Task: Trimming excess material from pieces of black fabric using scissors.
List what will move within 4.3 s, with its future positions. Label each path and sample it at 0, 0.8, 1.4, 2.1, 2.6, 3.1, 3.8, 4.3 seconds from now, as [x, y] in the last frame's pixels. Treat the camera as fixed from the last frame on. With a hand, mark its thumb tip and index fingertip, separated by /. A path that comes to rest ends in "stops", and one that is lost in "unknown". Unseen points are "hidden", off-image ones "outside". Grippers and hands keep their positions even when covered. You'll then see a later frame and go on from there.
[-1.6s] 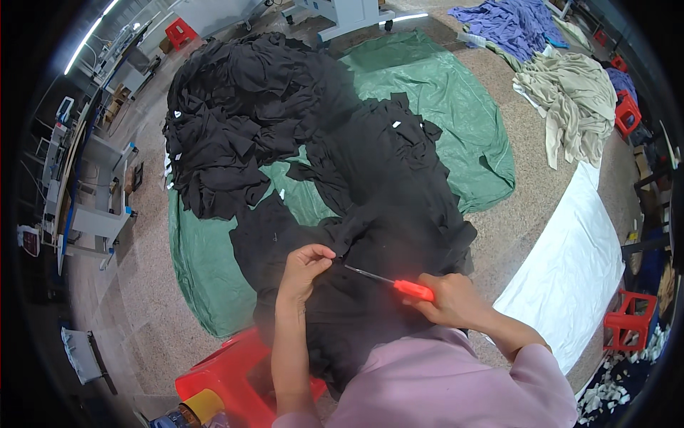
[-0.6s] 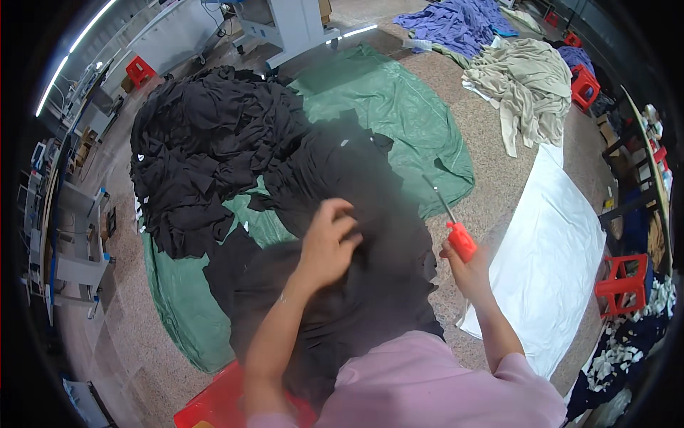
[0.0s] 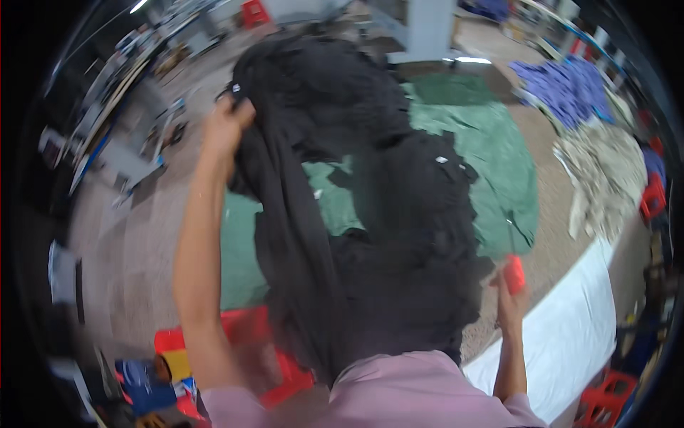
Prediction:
red-handled tool with metal nozzle: [514, 270] [500, 256] [459, 321] [455, 267] [440, 328] [443, 328] [459, 311] [451, 319]
black garment: [291, 219] [249, 230] [289, 220] stops
black garment: [395, 294] [395, 294] [372, 295] [377, 298] [380, 293] stops
left hand: [244, 109]/[244, 107] [246, 309]/[243, 302] [399, 353]/[399, 339] [371, 288]/[372, 285] [367, 290]/[368, 284] [375, 291]/[376, 289] [397, 286]/[396, 274] [394, 286]/[392, 277]
right hand: [499, 271]/[500, 271] [488, 262]/[497, 245] [458, 329]/[467, 292] [446, 285]/[453, 242] [437, 342]/[451, 333] [438, 341]/[453, 332] [451, 323]/[466, 313] [448, 331]/[465, 326]

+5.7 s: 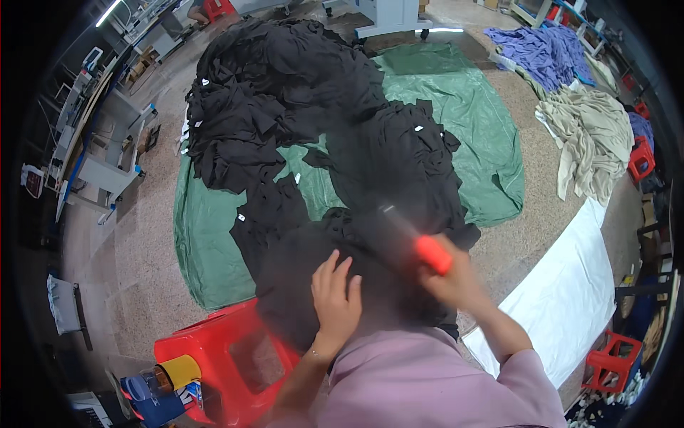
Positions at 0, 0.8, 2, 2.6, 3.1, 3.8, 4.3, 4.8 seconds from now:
red-handled tool with metal nozzle: [427, 249] [453, 282] [452, 252] [514, 228] [494, 232] [497, 226] [467, 246] [442, 268]
black garment: [347, 273] [357, 272] [350, 270] [360, 266] [328, 269] [142, 152] [271, 208] [271, 208]
black garment: hidden hidden hidden hidden [406, 270] [406, 270] [354, 272] [351, 272]
left hand: [359, 279]/[350, 261] [423, 296]/[433, 267] [421, 302]/[425, 285] [408, 265]/[413, 253] [321, 209]/[315, 202] [83, 185]/[80, 182] [257, 281]/[254, 277] [364, 320]/[361, 314]
right hand: [425, 271]/[420, 247] [463, 292]/[485, 280] [453, 274]/[470, 257] [501, 241]/[512, 240] [486, 238]/[492, 239] [481, 230]/[486, 218] [456, 257]/[465, 228] [439, 287]/[436, 242]

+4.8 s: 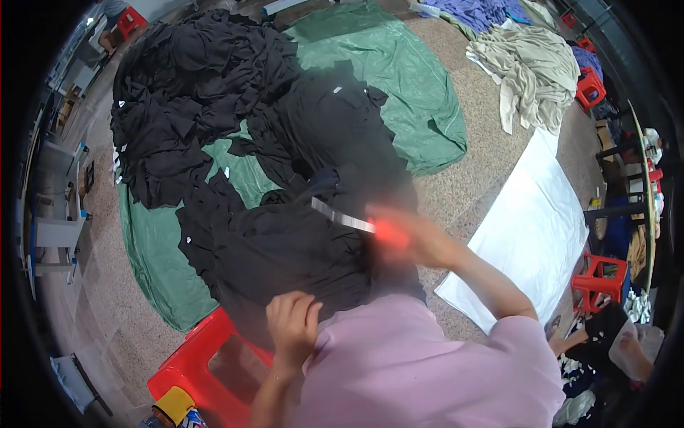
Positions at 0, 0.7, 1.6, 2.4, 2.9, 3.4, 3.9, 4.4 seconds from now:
red-handled tool with metal nozzle: [385, 231] [415, 190] [402, 197] [379, 250] [412, 237] [403, 248] [421, 271] [412, 266]
black garment: [294, 257] [294, 293] [313, 253] [318, 255] [323, 249] [319, 249] [317, 251] [315, 254]
left hand: [319, 304]/[313, 299] [169, 324]/[166, 320] [322, 225]/[316, 213] [323, 222]/[315, 214] [334, 191]/[331, 183] [344, 209]/[339, 202] [347, 230]/[342, 224] [345, 232]/[342, 226]
right hand: [388, 252]/[370, 205] [399, 196]/[400, 156] [399, 217]/[396, 170] [385, 266]/[404, 253] [406, 250]/[416, 238] [402, 263]/[415, 249] [425, 285]/[432, 270] [415, 280]/[431, 267]

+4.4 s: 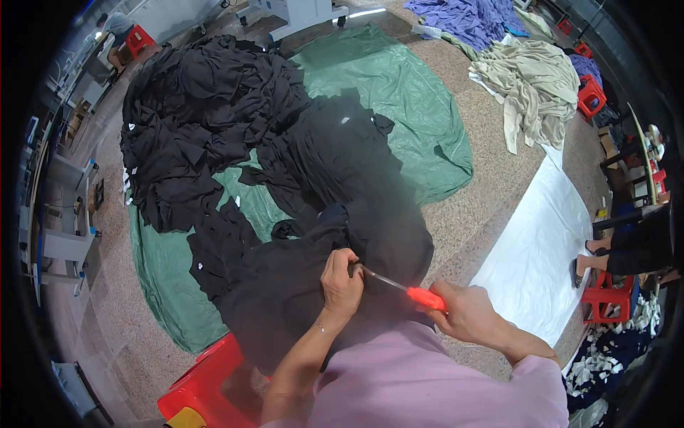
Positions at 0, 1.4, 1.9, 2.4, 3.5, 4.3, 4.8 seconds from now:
red-handled tool with metal nozzle: [420, 296] [417, 297] [440, 255] [393, 289] [406, 289] [430, 282] [482, 236]
black garment: [326, 284] [318, 286] [331, 274] [322, 282] [333, 288] [338, 286] [349, 268]
left hand: [356, 264]/[352, 259] [341, 282]/[345, 281] [269, 240]/[258, 227] [320, 296]/[315, 288] [326, 259]/[323, 260] [351, 257]/[341, 260] [317, 226]/[325, 216]
right hand: [423, 310]/[439, 297] [418, 311]/[435, 299] [426, 281]/[437, 244] [397, 295]/[388, 268] [408, 302]/[427, 289] [432, 290]/[447, 280] [467, 243]/[472, 237]

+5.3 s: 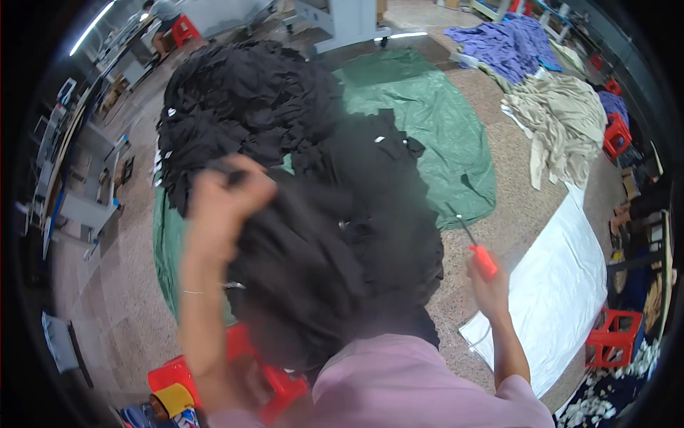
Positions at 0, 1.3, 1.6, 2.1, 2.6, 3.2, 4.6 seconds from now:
red-handled tool with metal nozzle: [482, 257] [414, 253] [412, 246] [448, 223] [448, 296] [427, 188] [423, 298]
black garment: [299, 262] [240, 239] stops
black garment: hidden [339, 291] [343, 291] [343, 284] [338, 293] [330, 281] [347, 282]
left hand: [266, 182]/[263, 179] [341, 304]/[334, 298] [340, 279]/[340, 272] [340, 337]/[328, 327] [272, 365]/[264, 360] [254, 256]/[245, 244] [351, 272]/[351, 261]
right hand: [468, 262]/[474, 259] [405, 267]/[412, 233] [399, 269]/[405, 227] [434, 245]/[444, 208] [444, 305]/[438, 288] [415, 209]/[423, 185] [423, 312]/[438, 299]

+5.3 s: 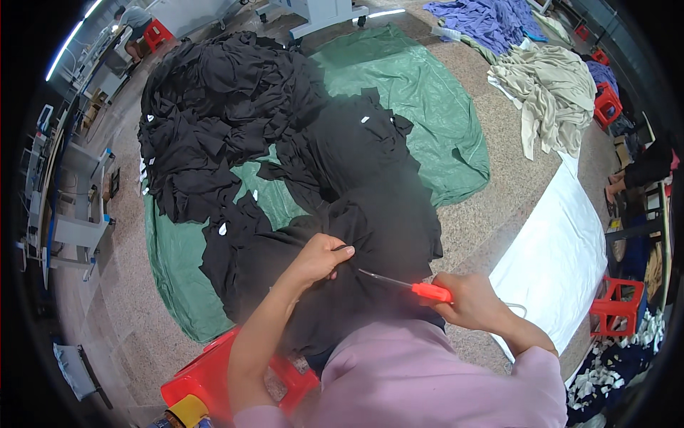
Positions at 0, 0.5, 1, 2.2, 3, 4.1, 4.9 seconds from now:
red-handled tool with metal nozzle: [425, 290] [403, 269] [405, 270] [408, 286] [412, 270] stops
left hand: [356, 252]/[353, 264] [347, 258]/[340, 260] [337, 240]/[326, 247] [322, 254]/[324, 257] [337, 234]/[331, 239] [343, 240]/[339, 232] [336, 239]/[335, 233]
right hand: [427, 301]/[442, 289] [397, 278]/[411, 271] [399, 280]/[409, 270] [408, 299]/[425, 290] [406, 281]/[419, 272] stops

